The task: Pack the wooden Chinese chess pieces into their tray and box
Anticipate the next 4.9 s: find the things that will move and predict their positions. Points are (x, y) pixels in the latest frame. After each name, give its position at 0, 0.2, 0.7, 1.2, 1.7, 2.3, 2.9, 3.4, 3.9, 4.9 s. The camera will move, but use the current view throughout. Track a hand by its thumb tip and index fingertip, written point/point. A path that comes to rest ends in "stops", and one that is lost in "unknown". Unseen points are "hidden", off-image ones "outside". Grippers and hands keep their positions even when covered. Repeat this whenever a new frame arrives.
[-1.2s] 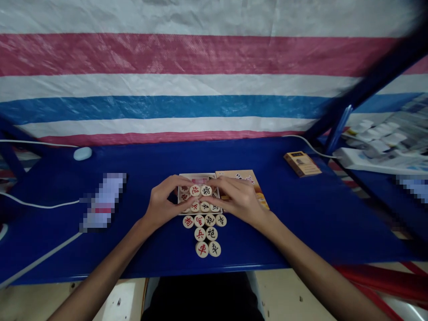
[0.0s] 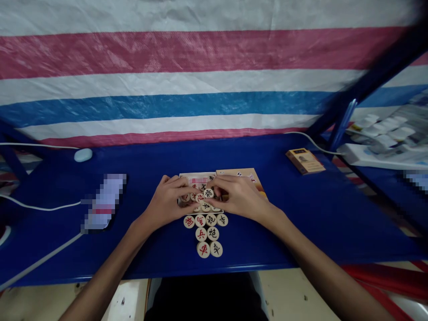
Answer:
round wooden chess piece with red cannon character: (199, 197) (198, 194) (196, 195) (196, 196) (190, 177) (194, 179) stops
round wooden chess piece with black character: (209, 193) (209, 191) (208, 195) (208, 195) (204, 176) stops
round wooden chess piece with red character: (189, 221) (189, 221) (189, 221) (189, 221) (189, 221) (189, 221) (189, 221) (189, 221) (189, 224) (194, 189)
round wooden chess piece with black soldier character: (222, 219) (222, 219) (222, 219) (222, 219) (222, 219) (222, 219) (222, 219) (222, 219) (223, 221) (220, 186)
left hand: (198, 203)/(200, 194) (198, 200)/(196, 191) (198, 204)/(196, 192) (200, 204)/(197, 191) (190, 180)/(191, 172) (188, 180)/(190, 178) (175, 202)/(182, 197) (188, 229)/(190, 218) (187, 231)/(188, 220) (192, 200)/(197, 196)
right hand: (208, 199)/(210, 191) (208, 199)/(209, 189) (209, 208)/(209, 193) (210, 206)/(206, 190) (207, 180)/(202, 171) (208, 182)/(204, 180) (231, 211)/(222, 204) (227, 231)/(223, 215) (227, 231)/(226, 218) (220, 194)/(223, 185)

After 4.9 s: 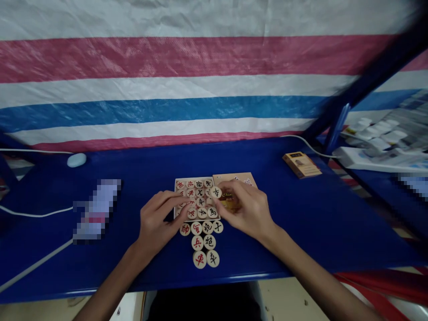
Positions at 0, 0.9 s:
round wooden chess piece with black soldier character: (215, 192) (206, 196)
right hand: (216, 201)/(218, 191) (213, 202)/(208, 192)

